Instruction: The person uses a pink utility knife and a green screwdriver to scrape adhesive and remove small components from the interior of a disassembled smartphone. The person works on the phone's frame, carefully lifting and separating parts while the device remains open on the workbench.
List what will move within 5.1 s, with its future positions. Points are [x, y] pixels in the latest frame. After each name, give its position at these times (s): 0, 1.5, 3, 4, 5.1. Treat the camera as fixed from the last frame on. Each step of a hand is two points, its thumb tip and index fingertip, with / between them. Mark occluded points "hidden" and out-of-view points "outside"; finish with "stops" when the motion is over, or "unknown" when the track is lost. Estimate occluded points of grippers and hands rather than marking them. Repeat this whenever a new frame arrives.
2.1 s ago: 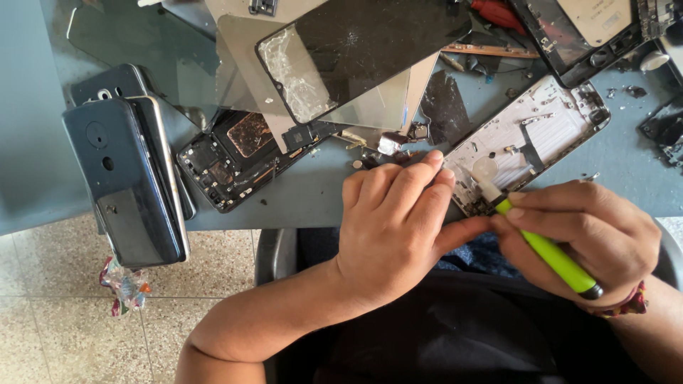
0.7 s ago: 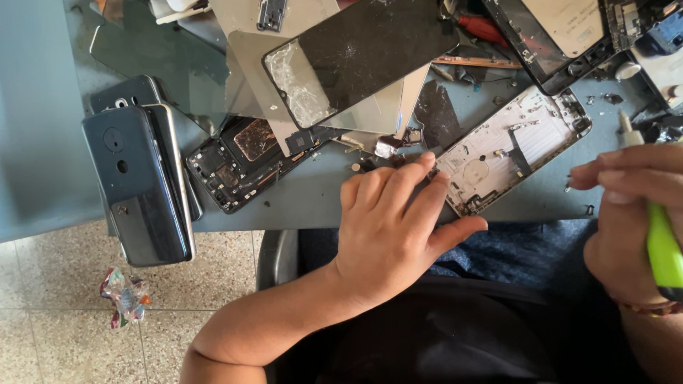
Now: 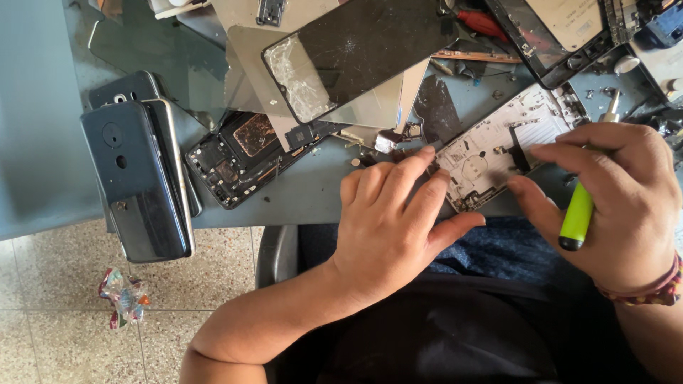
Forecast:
green screwdriver: [588, 181] [559, 182] [538, 241] [536, 252] [534, 252]
small black flex cable: [519, 156] [504, 154] [484, 222] stops
left hand: [479, 219]/[442, 176] [482, 222]/[443, 181] [472, 231]/[480, 205] [464, 233]/[477, 214] [465, 236]/[477, 225]
right hand: [515, 184]/[541, 150] [506, 166]/[517, 151] [487, 220]/[499, 218] [476, 242]/[486, 234] [474, 250]/[488, 234]

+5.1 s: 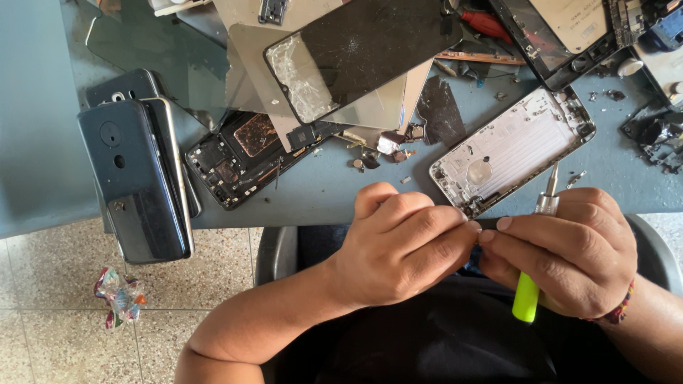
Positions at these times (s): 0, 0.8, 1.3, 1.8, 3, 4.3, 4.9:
green screwdriver: [536, 254] [555, 247] [559, 237] [538, 202] [527, 191] [536, 218] [524, 216]
small black flex cable: [488, 223] [490, 228] [483, 222] [463, 183] stops
left hand: [466, 238]/[478, 227] [456, 244]/[477, 236] [459, 243]/[483, 238] [426, 208]/[441, 194] [448, 202]/[450, 169] [445, 209]/[441, 197] [445, 198]/[440, 185]
right hand: [475, 252]/[489, 235] [494, 245]/[513, 227] [489, 242]/[501, 228] [484, 194]/[481, 186] [490, 194]/[478, 169] [510, 205]/[501, 202] [486, 197]/[490, 188]

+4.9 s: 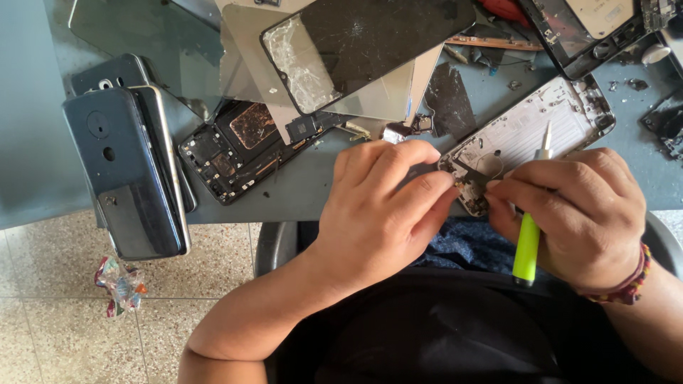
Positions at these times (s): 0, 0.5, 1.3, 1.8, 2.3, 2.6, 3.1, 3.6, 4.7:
green screwdriver: [533, 211] [543, 216] [522, 215] [562, 232] [542, 250] [534, 247] [536, 243] [529, 241] [543, 236]
left hand: [451, 193]/[447, 179] [422, 195]/[444, 178] [441, 204]/[453, 179] [431, 192]/[452, 176] [437, 191]/[457, 162] [435, 196]/[450, 169] [428, 194]/[448, 182] [428, 196]/[450, 182] [437, 197]/[456, 172]
right hand: [493, 191]/[498, 182] [506, 192]/[516, 181] [483, 194]/[490, 182] [511, 204]/[516, 188] [490, 231]/[513, 228] [483, 235]/[506, 230] [488, 225]/[512, 223] [483, 227]/[507, 225] [505, 213]/[530, 210]

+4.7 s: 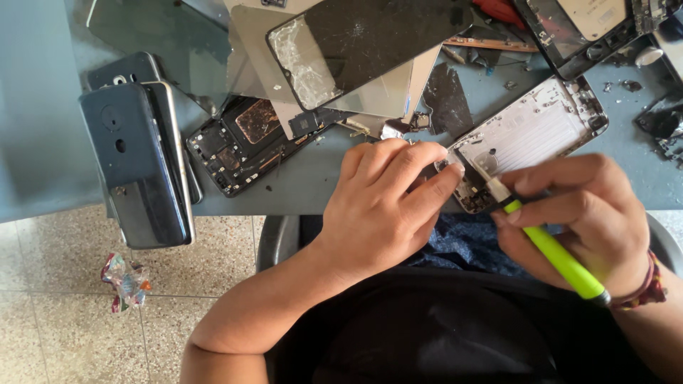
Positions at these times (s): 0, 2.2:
green screwdriver: [540, 235] [559, 227]
right hand: [504, 212]/[527, 209] [521, 197]/[537, 182]

